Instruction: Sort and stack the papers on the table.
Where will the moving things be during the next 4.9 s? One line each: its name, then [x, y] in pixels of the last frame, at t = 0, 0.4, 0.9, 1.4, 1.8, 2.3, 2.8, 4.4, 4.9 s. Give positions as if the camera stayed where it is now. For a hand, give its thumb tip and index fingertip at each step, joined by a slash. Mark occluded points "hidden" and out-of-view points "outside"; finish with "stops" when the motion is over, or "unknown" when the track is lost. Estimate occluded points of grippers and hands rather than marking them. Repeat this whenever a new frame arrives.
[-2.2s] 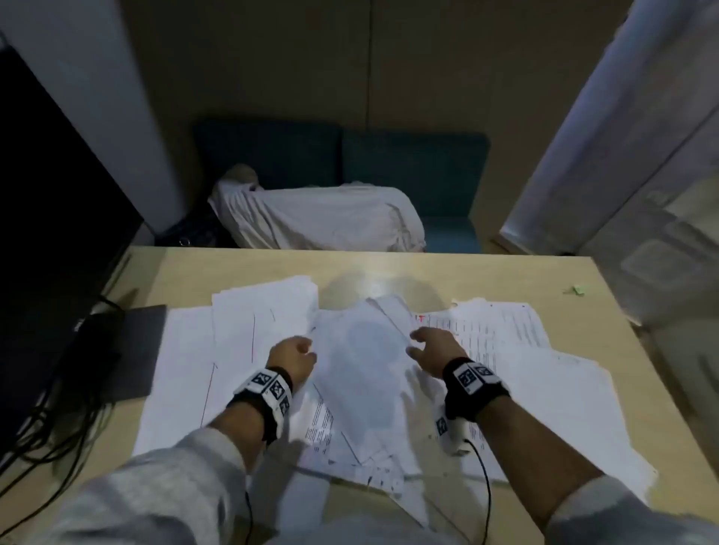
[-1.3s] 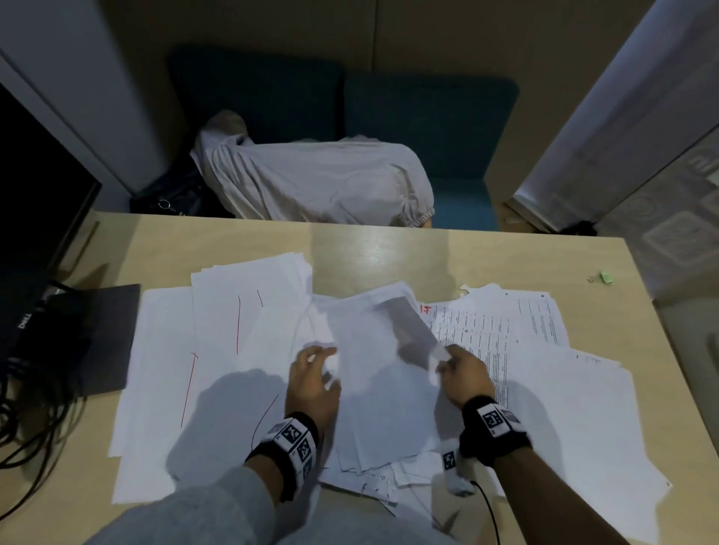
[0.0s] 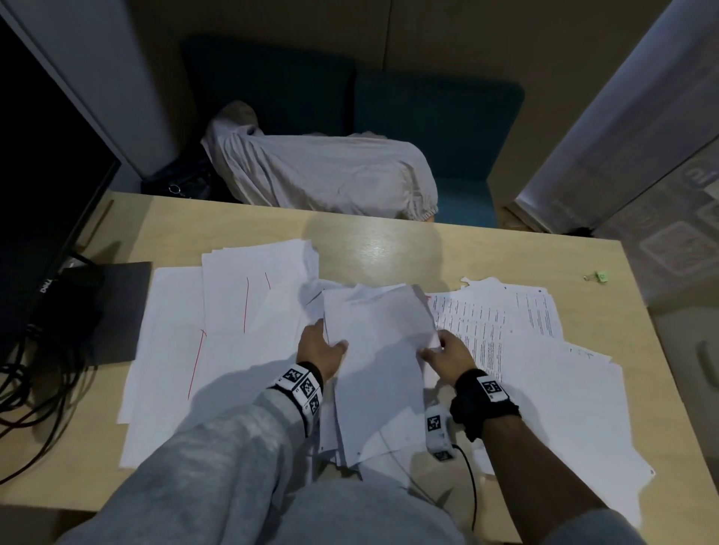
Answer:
thick bundle of white papers: [379, 373] [389, 367] [417, 353] [457, 298] [521, 306] [558, 419] [520, 424] [522, 370] [506, 384]
left hand: [347, 341]/[334, 329] [368, 332]/[354, 315] [348, 322]/[343, 313] [354, 302]/[372, 315] [375, 344]/[381, 331] [450, 379]/[439, 358] [480, 390]/[476, 376] [455, 332]/[463, 333] [391, 358]/[355, 315]
right hand: [420, 350]/[426, 341] [423, 340]/[433, 328] [486, 340]/[489, 339] [495, 317]/[499, 316] [562, 318]/[572, 308] [607, 429]/[620, 437] [557, 418]/[561, 413] [571, 368]/[570, 366] [547, 375]/[547, 365]

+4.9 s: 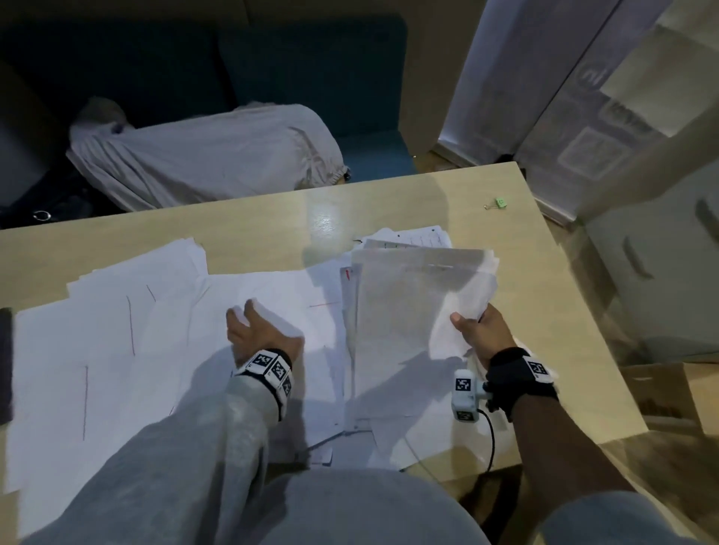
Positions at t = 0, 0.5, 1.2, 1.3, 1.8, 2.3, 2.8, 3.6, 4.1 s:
thick bundle of white papers: [416, 335] [344, 345] [337, 352] [353, 333] [473, 289] [416, 320] [380, 257] [402, 269] [437, 294]
left hand: [299, 340]/[252, 307] [262, 321]/[262, 320] [249, 322]/[241, 306] [245, 322]/[242, 309] [270, 333]/[260, 293] [374, 325]/[359, 298] [350, 289]/[329, 269] [376, 276]/[357, 262] [396, 298]/[388, 283]
right hand: [451, 315]/[452, 305] [389, 307]/[392, 305] [394, 311]/[389, 302] [391, 308]/[395, 300] [496, 301]/[499, 293] [444, 312]/[453, 296] [417, 257]/[438, 226] [430, 266]/[446, 249] [489, 287]/[499, 283]

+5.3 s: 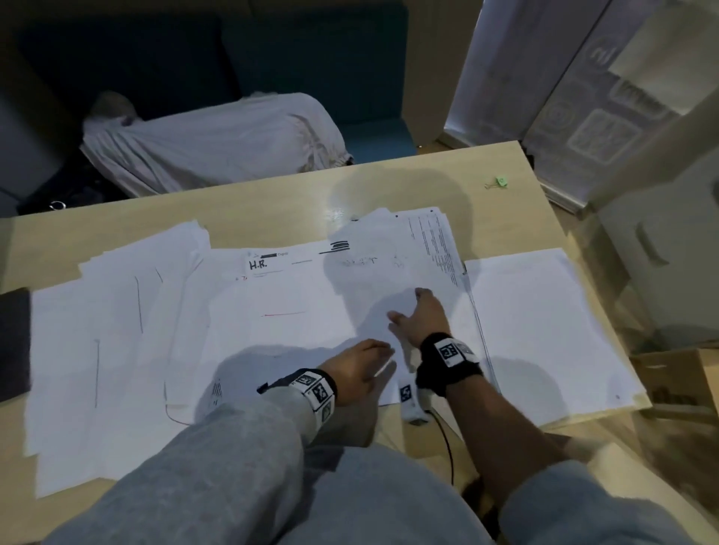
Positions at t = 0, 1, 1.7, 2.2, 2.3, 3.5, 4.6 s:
white paper bundle with handwritten heading: [376, 309] [312, 337] [322, 286] [429, 310] [447, 313] [362, 297] [268, 306]
left hand: [371, 374]/[388, 344] [223, 341]/[193, 324] [232, 237]/[266, 248] [320, 306]/[310, 287] [326, 331]/[308, 296] [289, 314]/[277, 306] [199, 328]/[203, 314]
right hand: [391, 316]/[416, 294] [348, 310]/[356, 312] [360, 265]/[379, 250] [459, 297]/[465, 285] [483, 302]/[489, 289] [400, 279]/[402, 274] [307, 289]/[309, 284]

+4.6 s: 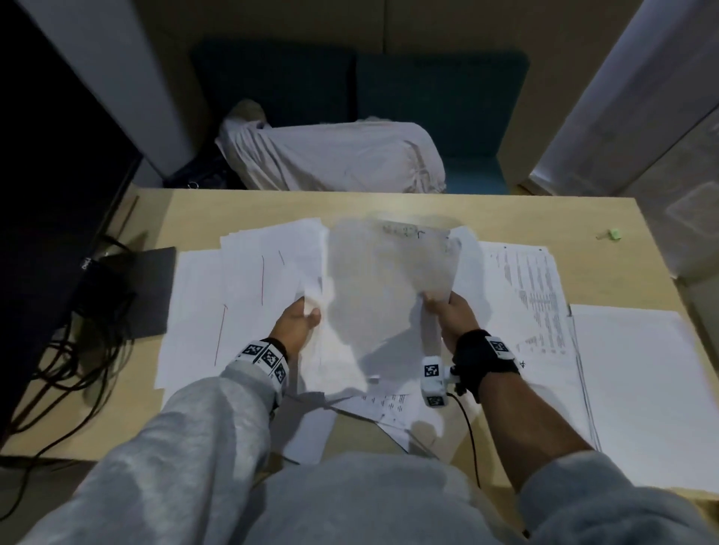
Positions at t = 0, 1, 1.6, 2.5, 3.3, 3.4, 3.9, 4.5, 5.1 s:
white paper bundle with handwritten heading: [384, 306] [514, 266] [612, 352] [642, 374] stops
white paper bundle labelled Admin: hidden hidden [479, 298] [477, 292] [481, 301] [479, 305] [460, 334] [432, 343] [403, 332]
left hand: [325, 311]/[323, 300] [493, 249]/[479, 226] [463, 326]/[437, 299] [452, 302]/[420, 283] [456, 312]/[438, 296] [447, 314]/[431, 295] [429, 316]/[420, 302] [345, 346]/[315, 318] [339, 298]/[355, 313]
right hand: [422, 297]/[421, 293] [567, 269]/[564, 263] [680, 353]/[681, 348] [511, 310]/[515, 310] [506, 319]/[518, 309] [510, 316]/[523, 310] [492, 317]/[498, 313] [472, 340]/[474, 332] [449, 322]/[465, 305]

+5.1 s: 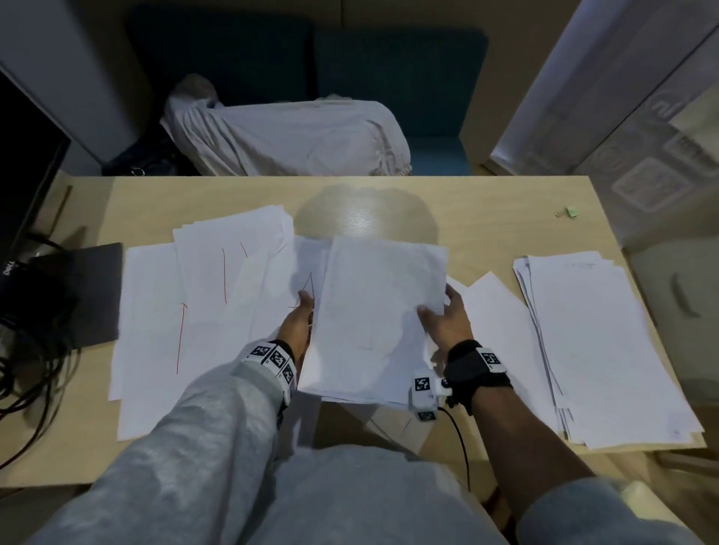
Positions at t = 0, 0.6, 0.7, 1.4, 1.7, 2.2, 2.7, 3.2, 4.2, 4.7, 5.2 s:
white paper bundle labelled Admin: [376, 320] [453, 347] [454, 342] [363, 302] [353, 282] [346, 307] [349, 293] [357, 303] [311, 288] [318, 297] [317, 300]
white sheet with red L mark: hidden hidden hidden hidden hidden [265, 365] [253, 359] hidden hidden [248, 346] [223, 331]
left hand: [309, 290]/[327, 304] [364, 334]/[348, 298] [341, 325]/[315, 288] [301, 304]/[301, 305] [306, 282]/[322, 292] [252, 363]/[207, 335] [206, 356]/[193, 332] [282, 332]/[277, 320] [229, 361]/[205, 332] [216, 352]/[189, 342] [183, 336]/[154, 337]
right hand: [422, 307]/[437, 289] [500, 345]/[497, 337] [496, 340]/[493, 333] [406, 298]/[404, 296] [398, 286]/[397, 279] [386, 292]/[388, 285] [381, 277]/[388, 306] [395, 292]/[398, 312] [347, 286]/[355, 278] [347, 295]/[356, 295] [348, 285]/[355, 282]

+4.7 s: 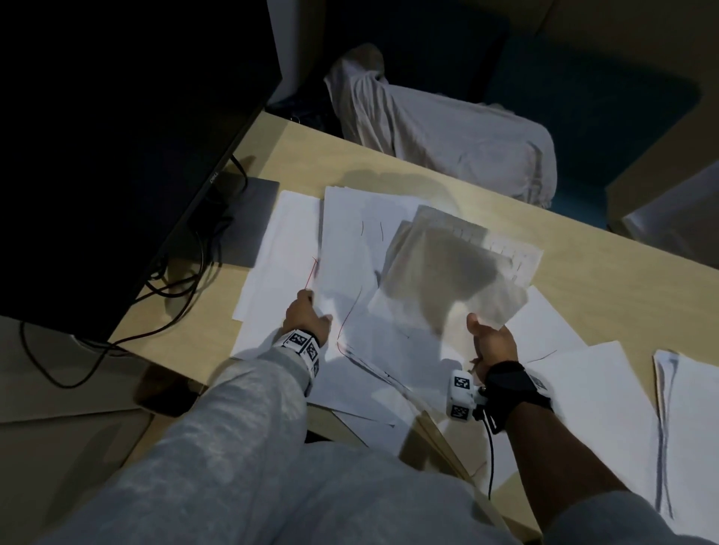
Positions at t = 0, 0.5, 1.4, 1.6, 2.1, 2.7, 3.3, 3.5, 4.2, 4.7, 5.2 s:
white paper bundle labelled Admin: [440, 303] [442, 307] [609, 352] [672, 398] outside outside hidden hidden hidden hidden hidden
blank white sheets: [601, 410] [601, 410] [601, 410] [601, 410] [601, 410] [565, 430] [671, 439] [705, 477] [695, 463] stops
white sheet with forked red mark: hidden hidden hidden [544, 357] [544, 357] [544, 357] [551, 395] [554, 391] [528, 335] [463, 317] [421, 313]
white sheet with red L mark: [354, 320] [340, 298] [347, 301] [347, 301] [347, 301] [347, 301] [347, 301] [347, 301] [347, 301] [351, 312] [345, 310]
left hand: [331, 316]/[309, 295] [314, 290]/[287, 280] [554, 340]/[532, 314] [618, 386]/[595, 356] [555, 404]/[541, 352] [504, 380]/[508, 368] [501, 372]/[468, 322] [502, 367]/[470, 326] [459, 314]/[448, 318] [353, 344]/[301, 305] [334, 325]/[300, 299]
right hand: [472, 314]/[476, 316] [480, 305]/[483, 304] [646, 381]/[653, 370] outside outside [604, 412]/[633, 388] outside outside [545, 339]/[546, 326] [508, 317]/[506, 311] [468, 318]/[464, 322]

